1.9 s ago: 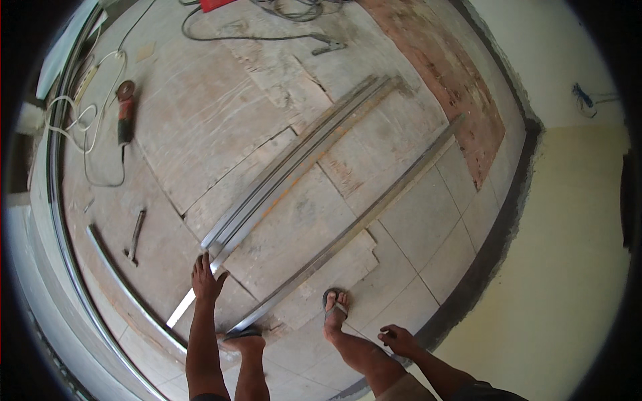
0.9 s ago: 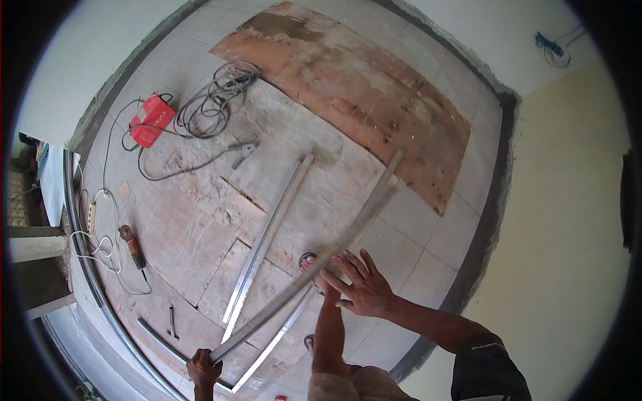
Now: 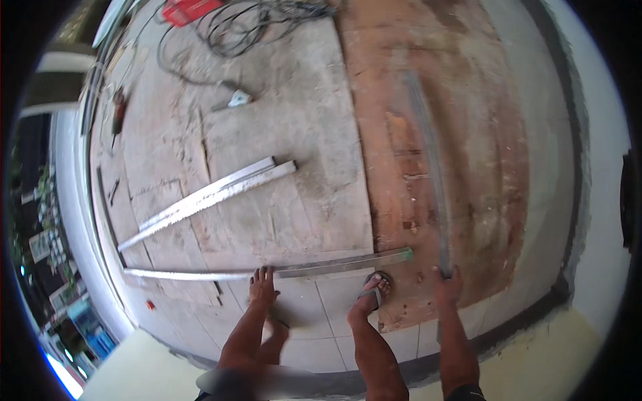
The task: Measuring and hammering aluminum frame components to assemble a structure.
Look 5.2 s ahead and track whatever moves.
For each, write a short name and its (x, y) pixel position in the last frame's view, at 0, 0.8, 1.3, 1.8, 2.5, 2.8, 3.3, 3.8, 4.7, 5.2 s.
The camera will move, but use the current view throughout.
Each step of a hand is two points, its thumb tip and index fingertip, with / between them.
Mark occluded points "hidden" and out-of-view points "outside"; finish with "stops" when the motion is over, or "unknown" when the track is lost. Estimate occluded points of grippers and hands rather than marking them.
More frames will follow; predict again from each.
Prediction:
short square metal tube: (434, 170) (391, 231) (391, 231) (391, 231) (391, 231) (391, 231) (391, 231) (391, 231) (391, 231) (442, 211)
long green-tipped metal tube: (259, 275) (229, 278) (234, 280) (238, 286) (232, 293) (236, 295) (232, 297) (228, 300) (260, 301) (280, 294)
left hand: (280, 291)/(273, 269) (242, 281)/(223, 267) (248, 274)/(232, 269) (260, 283)/(241, 278) (254, 291)/(234, 284) (259, 295)/(240, 289) (252, 292)/(236, 288) (247, 293)/(233, 288) (298, 303)/(292, 291) (310, 294)/(305, 283)
right hand: (432, 270)/(446, 269) (364, 253)/(377, 234) (368, 264)/(376, 247) (387, 260)/(392, 248) (374, 274)/(384, 260) (385, 267)/(387, 257) (372, 276)/(379, 263) (367, 279)/(375, 266) (344, 277)/(356, 261) (447, 269)/(465, 268)

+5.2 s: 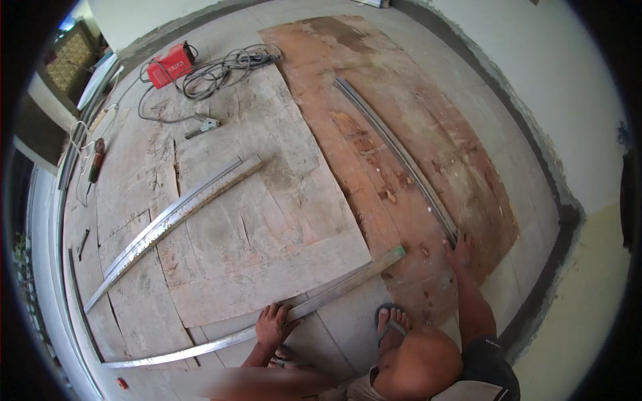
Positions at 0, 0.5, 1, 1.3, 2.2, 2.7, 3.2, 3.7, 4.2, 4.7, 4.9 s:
short square metal tube: (401, 155) (379, 141) (363, 155) (368, 154) (355, 159) (355, 166) (357, 166) (355, 158) (344, 150) (334, 153) (343, 151)
long green-tipped metal tube: (263, 328) (266, 332) (286, 323) (289, 322) (290, 322) (290, 322) (286, 322) (268, 330) (234, 343) (242, 345) (246, 339)
right hand: (444, 239)/(461, 231) (400, 220)/(409, 214) (376, 217)/(384, 204) (384, 224)/(393, 203) (371, 220)/(379, 199) (381, 231)/(384, 216) (381, 247)/(392, 227) (390, 257)/(402, 247) stops

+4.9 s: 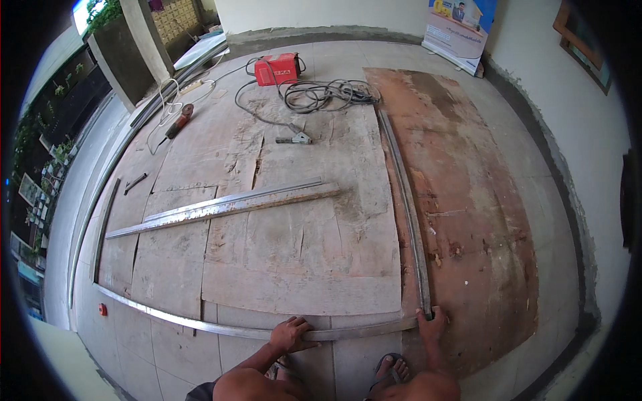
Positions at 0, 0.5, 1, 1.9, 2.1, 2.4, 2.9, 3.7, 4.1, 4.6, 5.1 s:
long green-tipped metal tube: (253, 334) (236, 332) (226, 329) (252, 334) (247, 334) (244, 333) (246, 332) (196, 323) stops
pair of metal tubes, one rusty: (221, 207) (221, 207) (221, 207) (221, 207) (221, 207) (221, 207) (221, 207) (221, 207) (221, 207) (214, 218) (206, 264)
left hand: (317, 344)/(309, 329) (299, 316)/(289, 312) (259, 298)/(263, 305) (248, 297)/(255, 308) (250, 296)/(262, 302) (254, 298)/(262, 308) (256, 300)/(262, 310) (255, 266)/(240, 255) (254, 246)/(237, 235) (266, 219)/(253, 200) (276, 290)/(261, 256)
right hand: (416, 310)/(430, 310) (415, 304)/(434, 297) (419, 305)/(437, 298) (412, 306)/(429, 300) (414, 306)/(430, 299) (416, 305)/(431, 299) (417, 305)/(431, 299) (387, 289)/(406, 274) (387, 293)/(405, 275) (382, 284)/(403, 267) (312, 296)/(307, 257)

